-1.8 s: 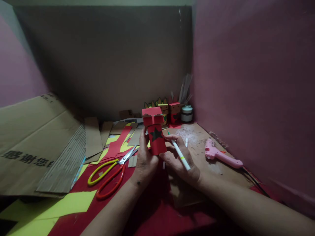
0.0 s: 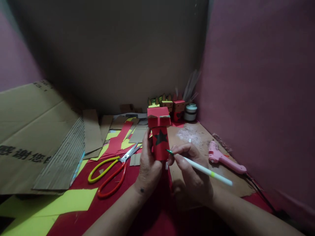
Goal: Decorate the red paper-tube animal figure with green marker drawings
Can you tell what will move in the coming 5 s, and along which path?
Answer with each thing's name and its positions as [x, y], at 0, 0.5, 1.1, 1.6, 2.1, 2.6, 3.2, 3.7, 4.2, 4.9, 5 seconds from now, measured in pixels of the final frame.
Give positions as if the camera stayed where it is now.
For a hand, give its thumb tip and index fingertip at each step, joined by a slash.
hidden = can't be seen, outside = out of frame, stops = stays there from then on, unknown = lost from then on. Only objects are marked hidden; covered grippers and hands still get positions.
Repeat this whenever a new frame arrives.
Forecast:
white marker with green tip: [199, 167] [203, 167] [200, 166] [202, 170] [203, 171] [203, 170] [201, 172] [201, 173] [204, 173] stops

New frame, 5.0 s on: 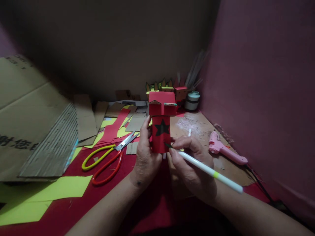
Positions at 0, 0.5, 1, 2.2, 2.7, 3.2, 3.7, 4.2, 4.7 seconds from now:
left hand: [170, 141]/[157, 115] [168, 139]/[156, 115] [168, 138]/[154, 115] [176, 142]/[155, 115] [178, 142]/[157, 115] [177, 141]/[157, 115] [176, 142]/[157, 115] [174, 141]/[156, 115] [170, 142]/[155, 116]

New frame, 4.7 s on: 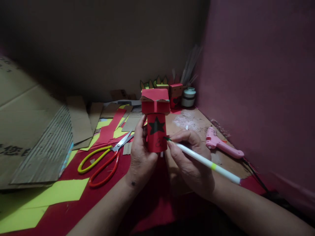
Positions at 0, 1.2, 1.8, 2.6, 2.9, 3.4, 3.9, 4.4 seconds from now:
white marker with green tip: [202, 160] [205, 157] [204, 158] [204, 162] [208, 157] [205, 162] stops
left hand: [166, 140]/[149, 115] [168, 141]/[150, 115] [174, 140]/[151, 114] stops

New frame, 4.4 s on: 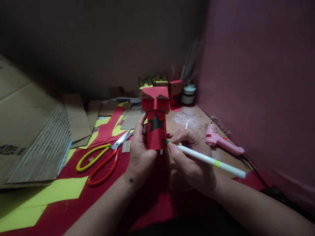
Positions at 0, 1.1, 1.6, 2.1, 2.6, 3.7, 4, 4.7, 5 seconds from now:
left hand: [175, 138]/[151, 112] [174, 140]/[150, 112] [175, 140]/[152, 112] [175, 139]/[153, 113] [176, 139]/[153, 112] [169, 139]/[153, 113] [168, 139]/[152, 113] [174, 139]/[153, 113] [175, 138]/[154, 113]

